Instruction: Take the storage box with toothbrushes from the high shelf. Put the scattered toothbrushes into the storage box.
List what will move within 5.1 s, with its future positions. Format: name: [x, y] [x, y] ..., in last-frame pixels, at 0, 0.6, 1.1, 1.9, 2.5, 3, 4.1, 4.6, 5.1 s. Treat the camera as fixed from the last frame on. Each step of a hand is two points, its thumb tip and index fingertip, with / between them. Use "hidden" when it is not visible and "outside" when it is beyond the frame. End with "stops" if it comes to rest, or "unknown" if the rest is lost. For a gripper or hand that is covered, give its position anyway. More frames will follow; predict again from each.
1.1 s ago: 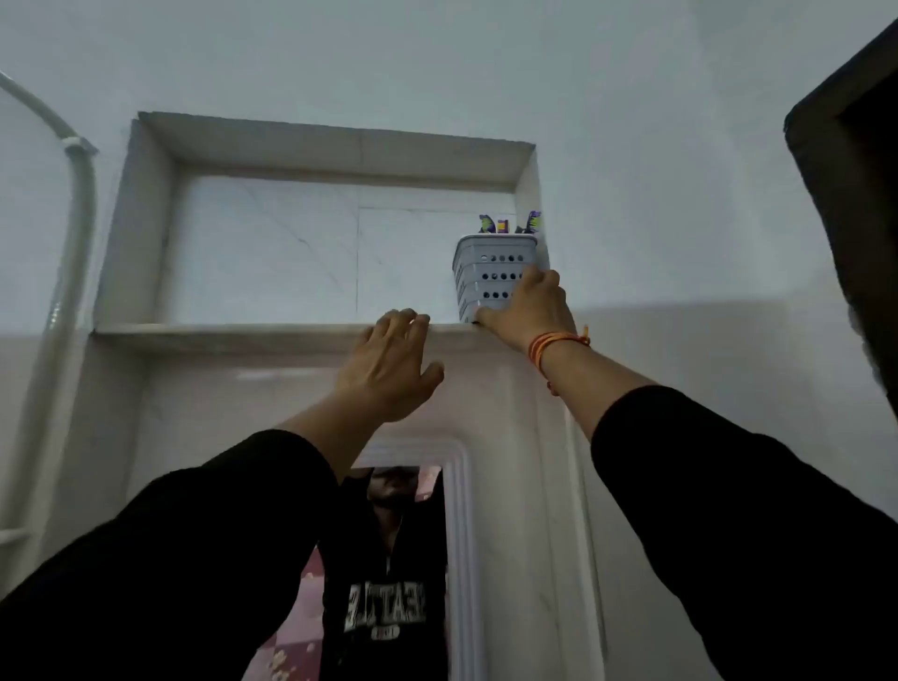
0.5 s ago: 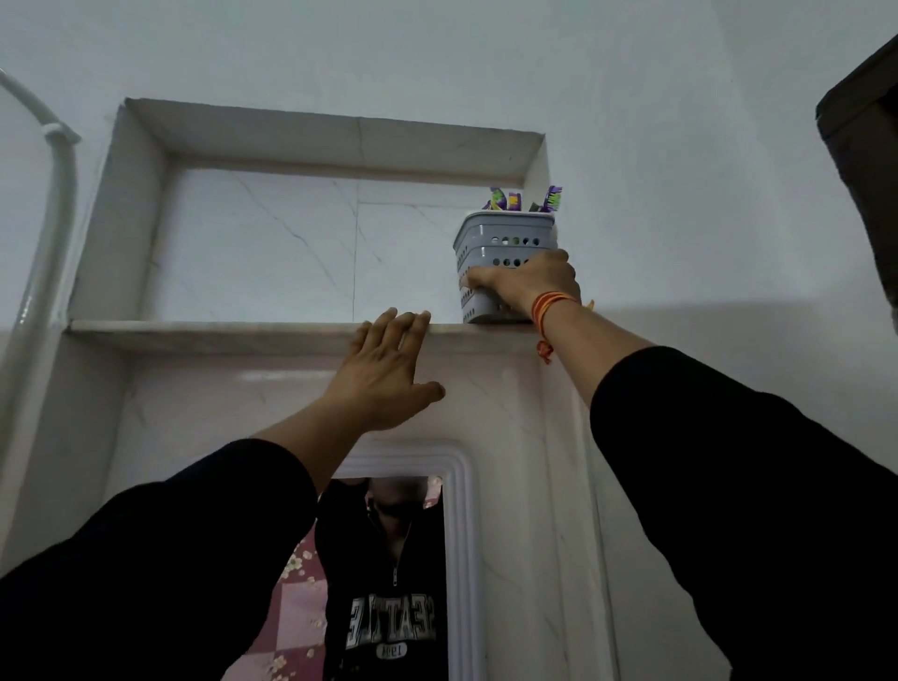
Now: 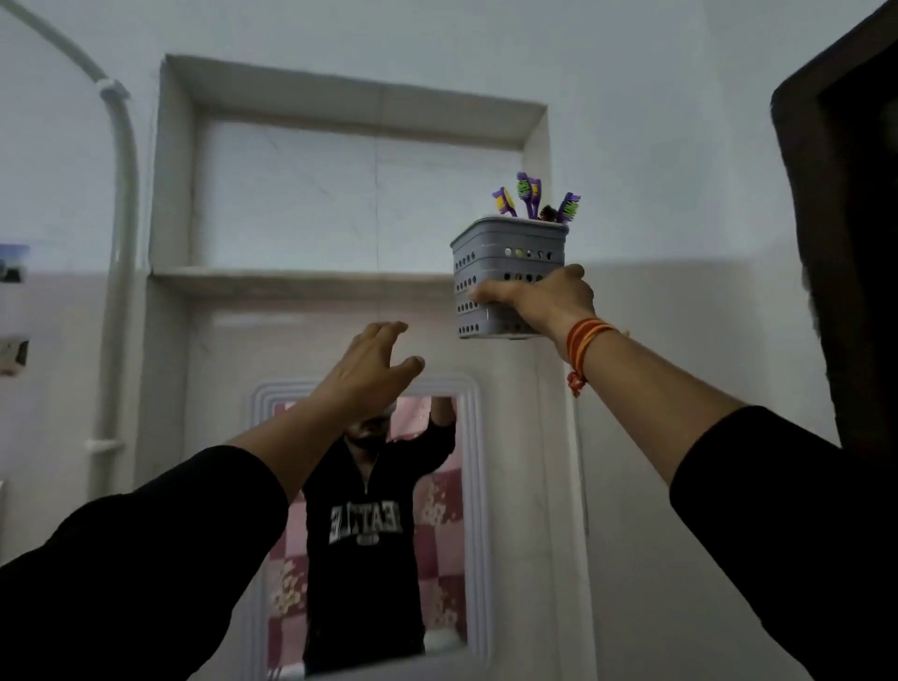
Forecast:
gray perforated storage box with toothbrushes: [508, 277] outside outside outside outside outside outside outside outside
left hand: [419, 356]/[403, 321] outside outside outside outside outside outside outside outside
right hand: [473, 287]/[546, 277] outside/[535, 679] outside outside outside outside outside outside outside

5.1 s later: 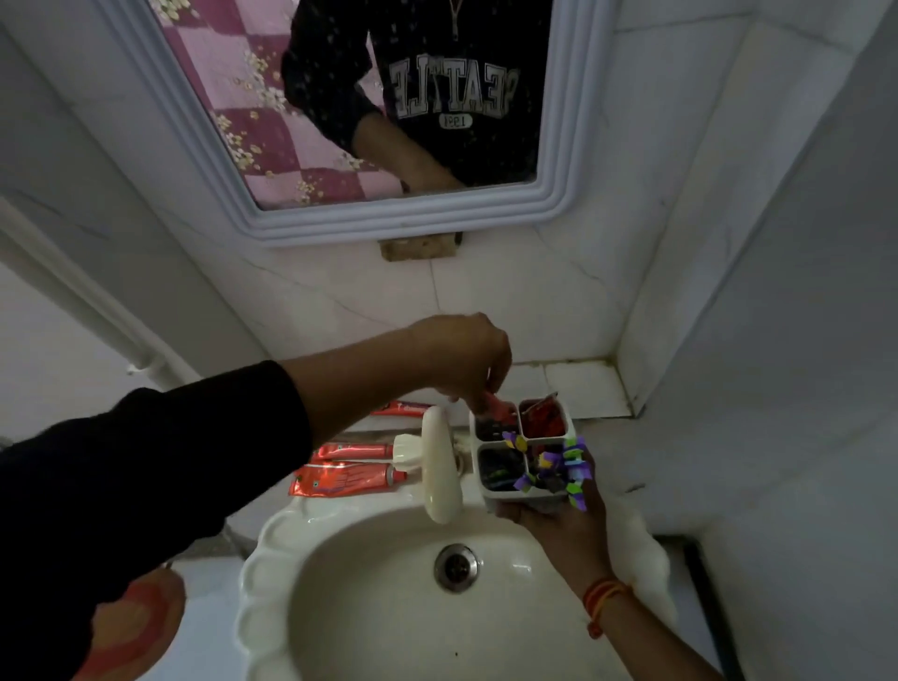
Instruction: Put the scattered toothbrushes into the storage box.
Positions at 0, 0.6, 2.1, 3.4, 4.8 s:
small red toothpaste tube: [401, 409] [410, 411] [507, 415] hidden hidden
wide red toothpaste tube: [345, 479] [345, 479] [363, 482] [475, 490] [484, 470]
narrow red toothpaste tube: [354, 451] [354, 451] [354, 451] [354, 451] [489, 449]
left hand: [486, 411]/[488, 391] [404, 401]/[416, 384] [360, 501]/[372, 464] [477, 413]/[463, 409] [494, 434]/[489, 414]

